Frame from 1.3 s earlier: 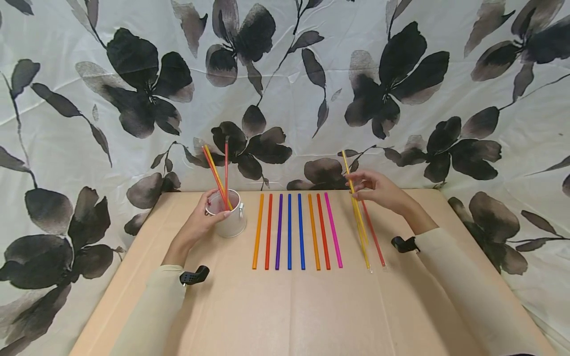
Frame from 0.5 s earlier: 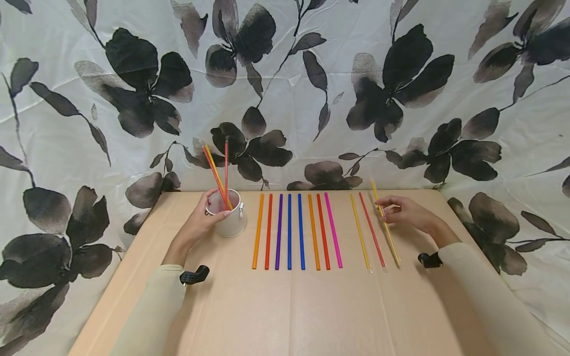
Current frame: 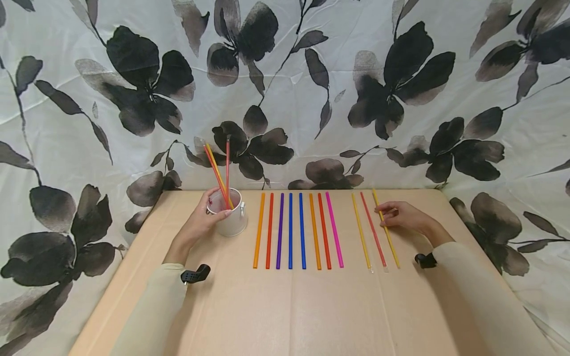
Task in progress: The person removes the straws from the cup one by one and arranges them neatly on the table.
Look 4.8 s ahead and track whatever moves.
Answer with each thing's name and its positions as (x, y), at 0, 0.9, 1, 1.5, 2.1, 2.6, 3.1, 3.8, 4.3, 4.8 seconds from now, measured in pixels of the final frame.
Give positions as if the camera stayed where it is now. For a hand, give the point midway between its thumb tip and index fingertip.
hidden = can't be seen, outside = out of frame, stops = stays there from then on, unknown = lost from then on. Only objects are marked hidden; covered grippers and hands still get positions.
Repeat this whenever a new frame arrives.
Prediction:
yellow wrapped straw: (386, 228) (383, 229) (383, 228) (374, 235) stops
right hand: (378, 218) (378, 218) (379, 217) (378, 209) (352, 192) (322, 184) (289, 180) (250, 178) (230, 181) (223, 184)

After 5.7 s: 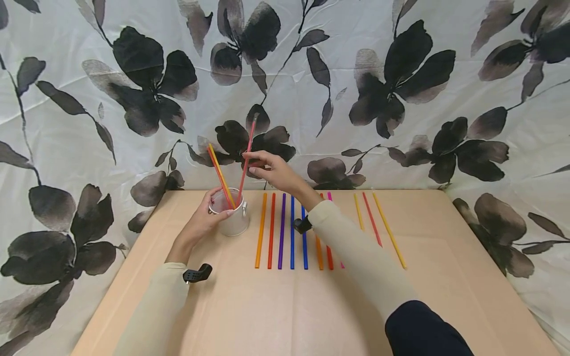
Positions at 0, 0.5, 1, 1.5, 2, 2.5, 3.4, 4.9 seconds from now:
red wrapped straw: (247, 162) (258, 154) (285, 161) (314, 173) (344, 188) (372, 203) (401, 206) (401, 212)
right hand: (245, 163) (259, 151) (282, 154) (310, 165) (339, 176) (364, 188) (390, 194) (390, 202)

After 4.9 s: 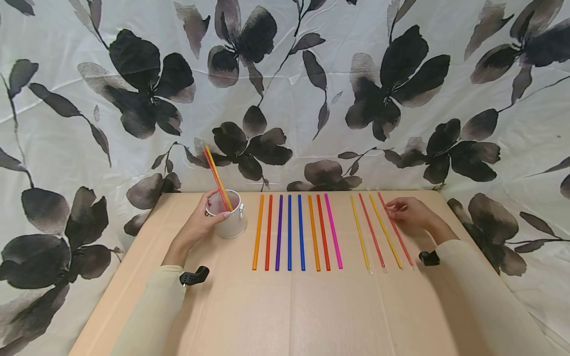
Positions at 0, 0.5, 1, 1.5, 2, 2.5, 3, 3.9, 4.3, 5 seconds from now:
red wrapped straw: (395, 228) (375, 228) stops
yellow wrapped straw: (219, 178) (219, 178) (219, 178) (219, 178) (219, 178) (219, 178) (219, 178) (215, 180) (227, 174) (245, 158)
right hand: (389, 211) (377, 197) (350, 190) (324, 188) (298, 183) (268, 181) (244, 182) (214, 194) (224, 188) (242, 168)

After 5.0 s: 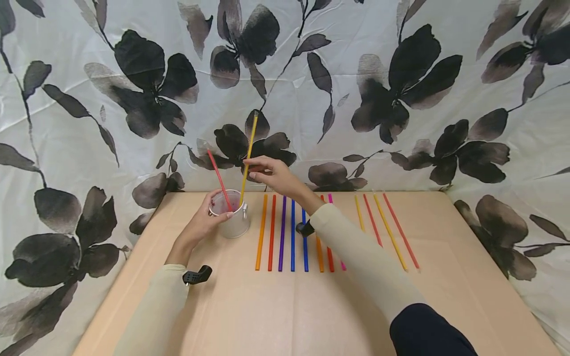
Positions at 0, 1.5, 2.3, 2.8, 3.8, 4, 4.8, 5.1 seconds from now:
yellow wrapped straw: (248, 159) (317, 184) (364, 210) (388, 219) (411, 234) (411, 238) (410, 239) (407, 244)
right hand: (246, 169) (319, 180) (367, 198) (392, 202) (409, 223) stops

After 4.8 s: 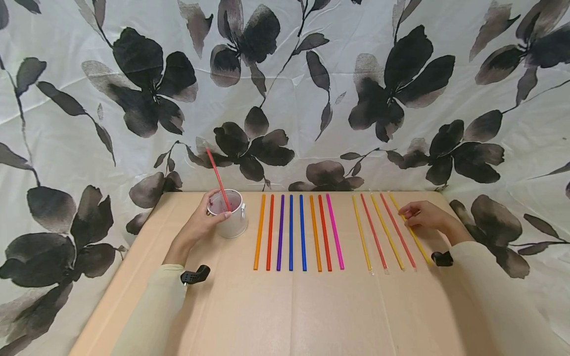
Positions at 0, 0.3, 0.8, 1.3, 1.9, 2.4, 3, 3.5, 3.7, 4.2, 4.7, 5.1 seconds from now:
red wrapped straw: (218, 180) (218, 180) (218, 180) (218, 180) (218, 180) (218, 180) (218, 180) (218, 180) (218, 180) (220, 179) (231, 172) (243, 161)
right hand: (403, 219) (403, 215) (376, 201) (340, 188) (306, 181) (286, 178) (258, 182) (237, 186) (231, 187) (221, 190) (231, 179) (243, 164)

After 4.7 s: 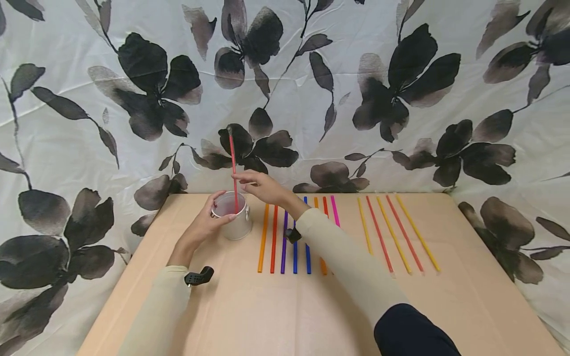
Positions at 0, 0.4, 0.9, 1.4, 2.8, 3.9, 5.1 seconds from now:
red wrapped straw: (234, 174) (246, 163) (278, 155) (313, 163) (393, 201) (423, 218) (425, 225)
right hand: (233, 182) (245, 166) (276, 154) (311, 157) (388, 189) (418, 206) (418, 214)

